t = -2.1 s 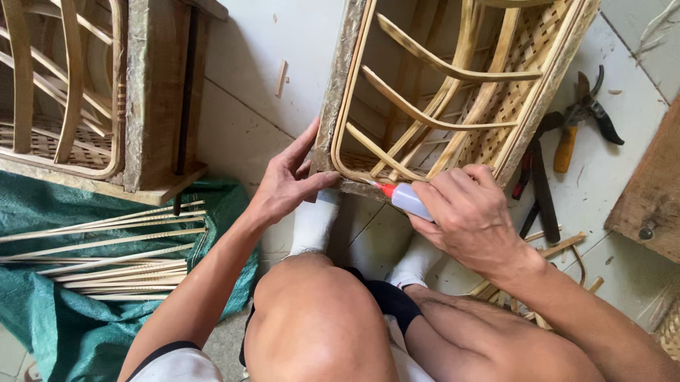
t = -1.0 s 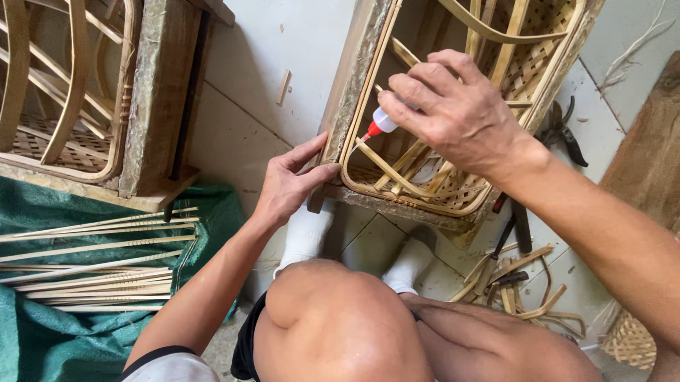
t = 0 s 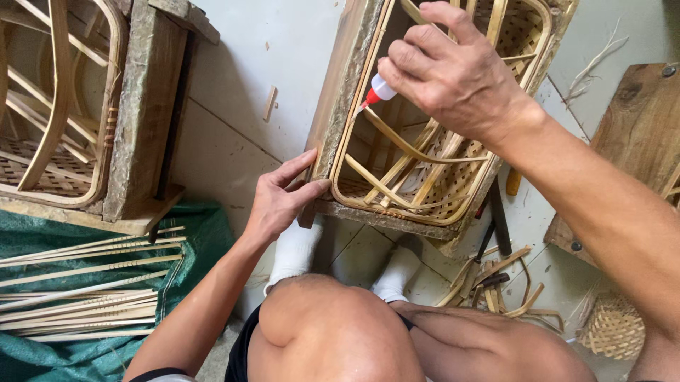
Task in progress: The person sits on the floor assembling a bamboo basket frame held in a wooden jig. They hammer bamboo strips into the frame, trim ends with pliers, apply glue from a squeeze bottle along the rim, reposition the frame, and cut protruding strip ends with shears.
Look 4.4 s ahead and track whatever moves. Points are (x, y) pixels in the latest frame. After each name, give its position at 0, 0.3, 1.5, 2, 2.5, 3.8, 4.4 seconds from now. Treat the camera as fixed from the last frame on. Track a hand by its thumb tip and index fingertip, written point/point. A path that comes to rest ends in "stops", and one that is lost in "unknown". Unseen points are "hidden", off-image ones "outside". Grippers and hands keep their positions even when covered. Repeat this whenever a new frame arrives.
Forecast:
glue squeeze bottle with red cap: (382, 88) (410, 35) outside outside outside (537, 3) (568, 15)
wooden jig with bamboo basket frame: (438, 111) (431, 108) (429, 99) (425, 93) (424, 94) (423, 103) (413, 104)
left hand: (323, 184)/(316, 152) (322, 185)/(316, 153) (318, 187)/(312, 156) (316, 187)/(310, 155) (315, 189)/(307, 155) (314, 192)/(308, 157) (308, 195)/(302, 160)
right hand: (400, 69)/(389, 61) (425, 10)/(425, 13) outside unknown

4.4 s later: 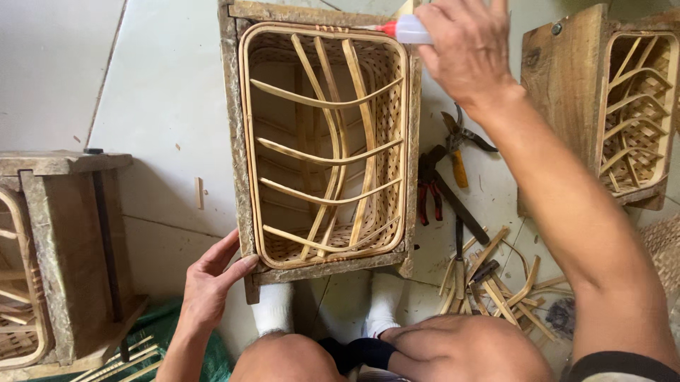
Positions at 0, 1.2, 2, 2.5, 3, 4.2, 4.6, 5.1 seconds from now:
glue squeeze bottle with red cap: (410, 30) (422, 132) (424, 114) (422, 179) (420, 230) (420, 247) (430, 262) (438, 241)
wooden jig with bamboo basket frame: (324, 143) (314, 145) (322, 142) (321, 139) (320, 143) (334, 140) (337, 146) (338, 154)
left hand: (252, 263)/(241, 230) (261, 273)/(243, 247) (266, 270)/(246, 243) (265, 270)/(246, 245) (258, 269)/(244, 244) (252, 233)/(247, 210) (281, 244)/(252, 207) (281, 239)/(258, 202)
right hand: (417, 38)/(424, 30) (427, 130)/(418, 138) (429, 112)/(418, 121) (427, 177)/(416, 184) (425, 230)/(413, 231) (425, 248)/(410, 247) (425, 274)/(426, 258) (445, 254)/(444, 228)

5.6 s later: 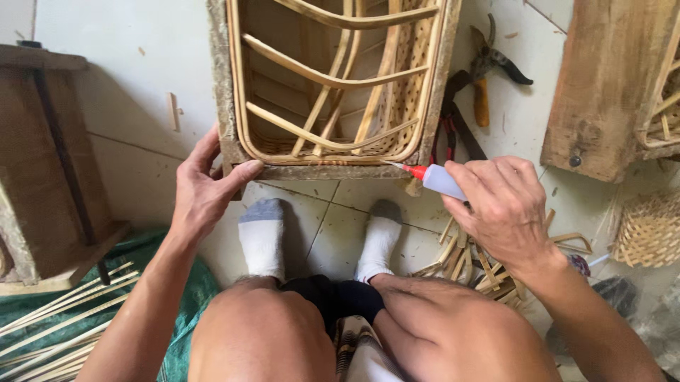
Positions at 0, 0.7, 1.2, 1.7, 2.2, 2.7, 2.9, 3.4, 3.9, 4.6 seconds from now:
glue squeeze bottle with red cap: (440, 180) (419, 178) (399, 170) (366, 163) (336, 162) (323, 135) (284, 83) (225, 68) outside outside
wooden jig with bamboo basket frame: (338, 55) (337, 48) (341, 42) (340, 36) (338, 28) (335, 16) (342, 15) (336, 10) (331, 2) outside
left hand: (257, 166)/(230, 117) (256, 165)/(226, 111) (262, 162)/(226, 106) (262, 160)/(230, 110) (262, 158)/(229, 108) (245, 151)/(232, 112) (244, 140)/(234, 111) (246, 139)/(234, 111) (242, 140)/(233, 111) (238, 141)/(231, 111)
right hand: (446, 195)/(449, 165) (427, 193)/(427, 163) (408, 187)/(400, 154) (379, 182)/(369, 147) (351, 182)/(339, 146) (340, 146)/(326, 113) (307, 61)/(279, 45) (237, 40)/(215, 28) outside outside

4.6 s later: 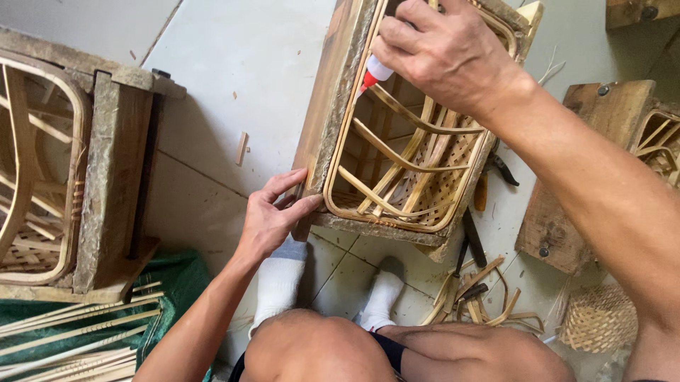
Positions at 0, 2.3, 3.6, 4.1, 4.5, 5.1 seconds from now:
glue squeeze bottle with red cap: (377, 69) hidden (490, 12) (505, 25) (512, 39) (535, 56)
left hand: (315, 199)/(308, 172) (306, 205)/(299, 176) (303, 207)/(297, 176) (300, 208)/(293, 177) (299, 208)/(292, 177) (294, 208)/(287, 185)

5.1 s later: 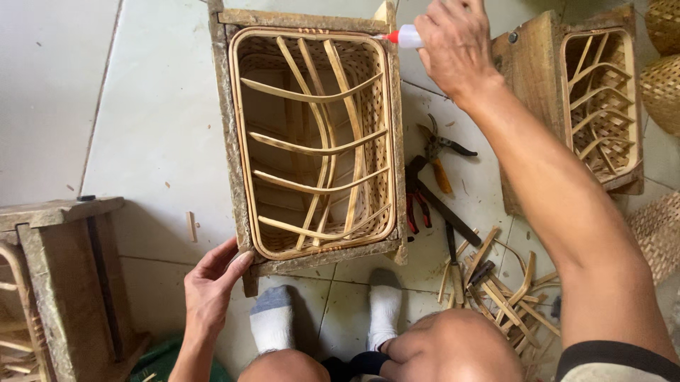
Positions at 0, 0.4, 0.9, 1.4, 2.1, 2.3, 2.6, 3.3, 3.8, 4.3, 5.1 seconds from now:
glue squeeze bottle with red cap: (408, 37) (340, 32) (304, 17) (337, 19) (414, 113) (405, 117) (404, 105) (418, 48) (426, 81) (412, 116) (419, 169)
left hand: (245, 258)/(238, 238) (253, 301)/(252, 296) (299, 305)/(289, 309) (297, 303)/(289, 306) unknown
right hand: (426, 36)/(426, 33) (360, 38)/(354, 22) (327, 13)/(326, 10) (359, 18)/(355, 13) (412, 112)/(404, 116) (411, 116)/(400, 124) (411, 102)/(399, 115) (428, 62)/(432, 46) (421, 97)/(430, 92) (416, 113)/(415, 130) (426, 166)/(417, 179)

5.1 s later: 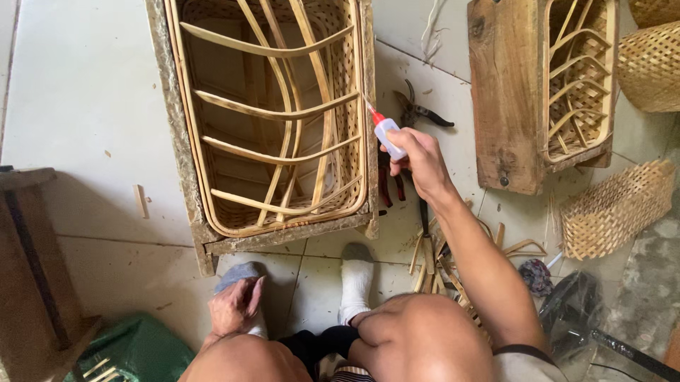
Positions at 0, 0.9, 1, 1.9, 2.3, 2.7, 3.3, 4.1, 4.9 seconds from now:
glue squeeze bottle with red cap: (389, 136) (386, 194) (385, 199) (399, 221) (392, 221) (377, 225) (365, 229) (343, 227) (301, 229)
left hand: (261, 283)/(255, 284) (262, 284)/(256, 285) (262, 284)/(256, 286) (229, 264)/(240, 270) (235, 270)/(241, 276) (214, 247)/(186, 221) (230, 240)/(198, 211) (239, 228)/(202, 202) (241, 226)/(204, 198)
right hand: (395, 133)/(387, 148) (391, 190)/(384, 204) (391, 196)/(383, 210) (405, 232)/(405, 208) (406, 234)/(399, 210) (391, 236)/(384, 212) (375, 242)/(366, 218) (357, 238)/(345, 216) (322, 241)/(304, 219)

